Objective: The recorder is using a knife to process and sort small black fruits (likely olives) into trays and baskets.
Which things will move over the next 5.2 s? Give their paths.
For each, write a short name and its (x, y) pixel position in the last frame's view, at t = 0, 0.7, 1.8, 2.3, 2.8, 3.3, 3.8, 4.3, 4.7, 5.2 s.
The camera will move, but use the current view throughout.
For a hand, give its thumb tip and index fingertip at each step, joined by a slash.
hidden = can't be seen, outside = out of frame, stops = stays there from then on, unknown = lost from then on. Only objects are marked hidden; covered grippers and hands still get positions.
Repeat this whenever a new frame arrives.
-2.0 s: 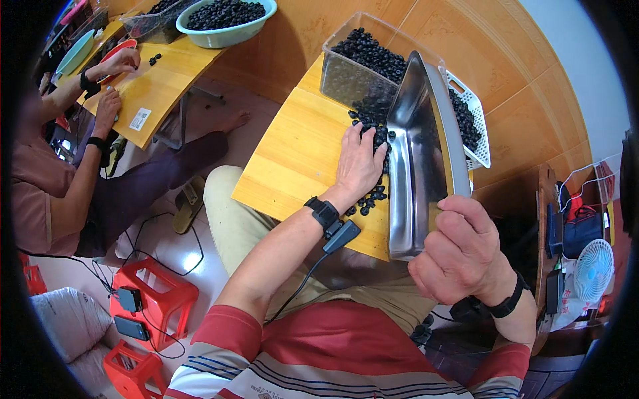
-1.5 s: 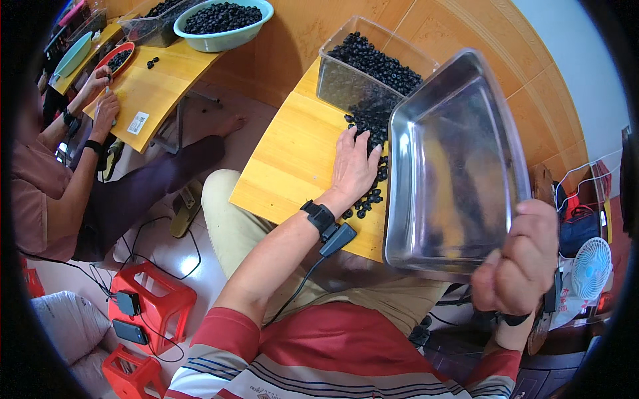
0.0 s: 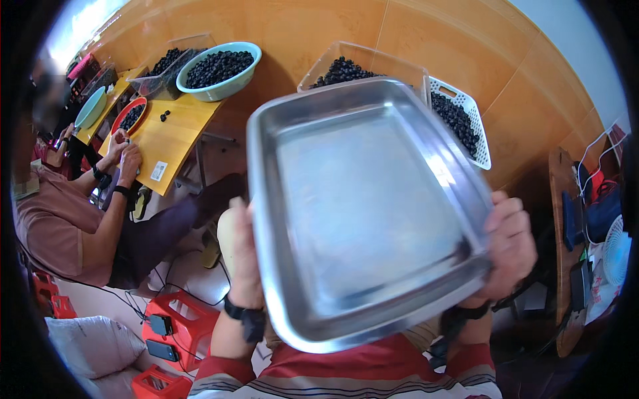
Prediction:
stainless steel tray: (367, 209) (256, 232) (270, 228) (268, 226) (269, 226) (269, 227) (265, 226) (262, 226) (260, 225) (251, 219)
left hand: (244, 204)/(277, 201) (199, 261)/(214, 253) (212, 256)/(227, 255) (212, 256)/(220, 248) (209, 255)/(221, 249) (211, 258)/(222, 252) (207, 260)/(220, 254) (205, 258)/(219, 257) (203, 255)/(217, 255) (194, 239)/(208, 243)
right hand: (495, 237)/(490, 244) (329, 168)/(336, 149) (355, 163)/(359, 160) (374, 165)/(375, 161) (411, 176)/(409, 165) (398, 174)/(395, 165) (376, 167)/(375, 163) (362, 161)/(363, 158) (342, 170)/(344, 157) (334, 179)/(335, 168)

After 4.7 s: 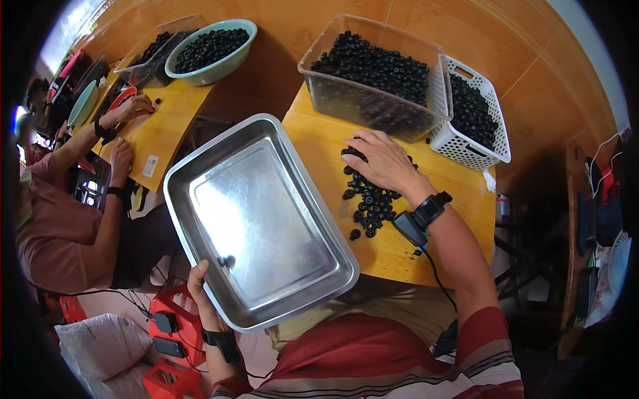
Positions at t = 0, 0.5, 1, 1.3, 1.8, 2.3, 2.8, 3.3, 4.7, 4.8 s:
stainless steel tray: (260, 223) (250, 216) (249, 205) (253, 194) (267, 182) (280, 182) (278, 180) (288, 181) stops
blue-handled knife: (428, 210) (428, 210) (428, 210) (428, 210) (428, 210) (428, 210) (445, 217) (454, 224) (479, 229) (478, 230)
small black round piece: (354, 234) (354, 234) (354, 234) (354, 234) (354, 234) (354, 234) (354, 234) (354, 234) (396, 242) (394, 238)
left hand: (199, 261)/(215, 259) (189, 242)/(205, 245) (190, 217)/(207, 220) (194, 197)/(209, 201) (219, 169)/(228, 165) (235, 158)/(242, 155) (217, 172)/(206, 148) (356, 263)/(366, 246) (388, 244)/(394, 228) (386, 237)/(392, 224)
right hand: (350, 158)/(352, 143) (341, 169)/(342, 155) (346, 180)/(347, 166) (338, 211)/(339, 191) (376, 220)/(377, 206) (422, 232)/(430, 222) (418, 224)/(427, 212) (425, 220)/(431, 210) (444, 217)/(447, 202) (441, 221)/(441, 208)

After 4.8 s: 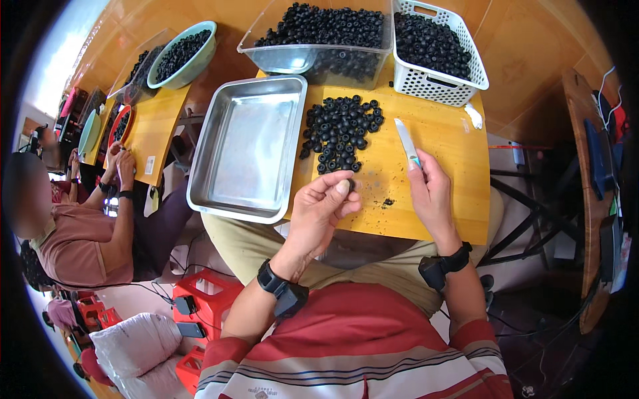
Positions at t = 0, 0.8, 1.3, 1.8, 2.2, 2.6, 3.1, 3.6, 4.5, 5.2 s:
blue-handled knife: (413, 157) (375, 198) (369, 201) (373, 199) (389, 204) (384, 206) (373, 234) (388, 248) (397, 243) (390, 234)
small black round piece: (349, 186) (350, 182) (350, 184) (347, 192) (359, 200) (368, 213) (365, 225) (272, 164) (285, 149) (285, 149)
small black round piece: hidden hidden hidden hidden hidden hidden hidden (333, 189) (339, 177) (343, 196)
left hand: (342, 185)/(350, 172) (338, 181)/(347, 170) (335, 186)/(344, 177) (335, 191)/(345, 184) (347, 198)/(357, 195) (359, 210)/(367, 209) (355, 227)/(361, 226) (267, 173)/(264, 169) (328, 205)/(335, 190) (336, 194)/(340, 182)
right hand: (413, 165)/(414, 151) (381, 208)/(380, 191) (379, 213)/(377, 197) (386, 204)/(384, 189) (381, 211)/(385, 187) (372, 211)/(368, 210) (367, 235)/(360, 222) (384, 235)/(383, 224) (391, 234)/(389, 229) (397, 219)/(393, 206)

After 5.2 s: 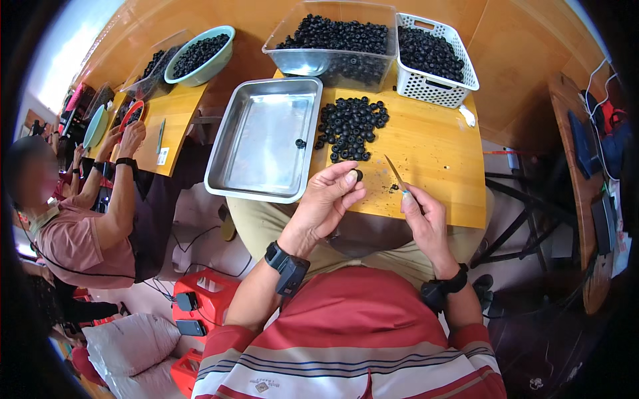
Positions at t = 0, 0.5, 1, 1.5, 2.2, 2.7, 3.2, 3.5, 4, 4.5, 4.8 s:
blue-handled knife: (404, 190) (395, 196) (393, 194) (385, 183) (406, 177) (409, 180) (415, 185) (413, 184) (402, 184) (392, 187) (392, 189)
small black round piece: (357, 176) (368, 174) (363, 178) (374, 190) (292, 157) (285, 163) stops
left hand: (350, 176)/(354, 166) (358, 177)/(363, 168) (353, 182)/(360, 174) (362, 189)/(367, 181) (293, 151)/(290, 144) (338, 177)/(343, 168) (349, 182)/(355, 167) (368, 174)/(371, 164) (360, 172)/(363, 159) (357, 170)/(363, 161) (355, 172)/(363, 166)
right hand: (404, 198)/(399, 190) (394, 205)/(397, 187) (394, 198)/(397, 183) (378, 193)/(377, 180) (398, 186)/(398, 180) (401, 188)/(401, 181) (406, 192)/(406, 185) (404, 191)/(404, 185) (394, 192)/(395, 186) stops

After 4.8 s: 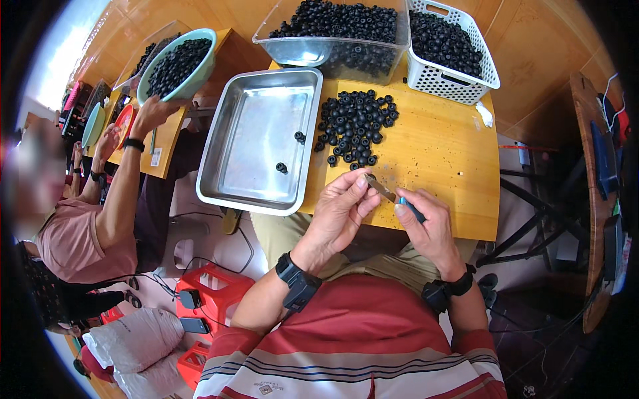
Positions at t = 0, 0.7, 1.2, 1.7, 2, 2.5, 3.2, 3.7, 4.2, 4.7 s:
blue-handled knife: (399, 200) (395, 197) (403, 186) (407, 192) (408, 196) (409, 196) (409, 195) (391, 198) (389, 198) (381, 208)
small black round piece: (369, 179) (368, 192) (280, 168) (285, 164) (288, 161) (293, 156) stops
small black round piece: hidden hidden hidden hidden hidden hidden (349, 167) (354, 179) (357, 182) (352, 184)
left hand: (359, 181)/(368, 173) (357, 190)/(365, 186) (277, 168)/(274, 161) (313, 168)/(313, 156) (330, 166)/(330, 165) (333, 172)/(336, 168) (339, 182)/(350, 167) (341, 178)/(349, 166) (346, 187)/(351, 173) (340, 192)/(346, 177)
right hand: (397, 208)/(400, 193) (392, 206)/(390, 189) (403, 193)/(402, 182) (406, 198)/(405, 187) (407, 203)/(406, 192) (406, 204)/(405, 193) (408, 202)/(406, 194) (387, 204)/(387, 191) (384, 206)/(386, 192) (377, 218)/(385, 196)

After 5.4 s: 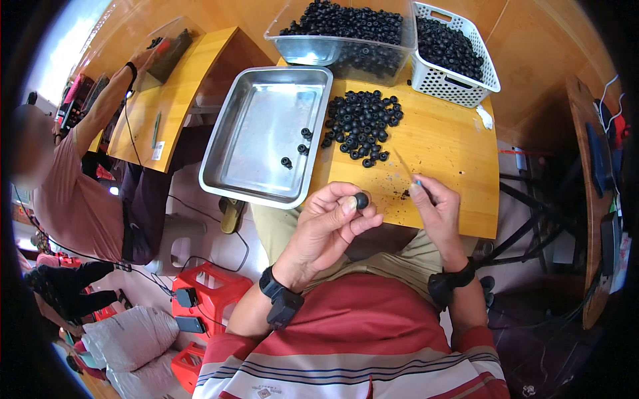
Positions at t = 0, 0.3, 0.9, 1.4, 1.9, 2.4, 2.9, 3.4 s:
white perforated basket of black pieces: (452, 55) (452, 55) (452, 55) (452, 55) (447, 53) (452, 59) (465, 68) (475, 74)
small black round piece: (360, 200) (344, 191) (284, 153) (283, 151) (288, 146) stops
left hand: (344, 202)/(352, 186) (330, 197)/(335, 179) (282, 157)/(280, 152) (281, 163)/(279, 154) (281, 169)/(280, 162) (386, 155)/(386, 148) (435, 73)/(418, 87) (447, 78)/(434, 91)
right hand: (406, 193)/(407, 182) (401, 195)/(401, 183) (422, 181)/(429, 164) (474, 117)/(484, 115) (482, 83)/(477, 74) (487, 94)/(483, 81) (494, 114)/(494, 94) (506, 130)/(506, 106)

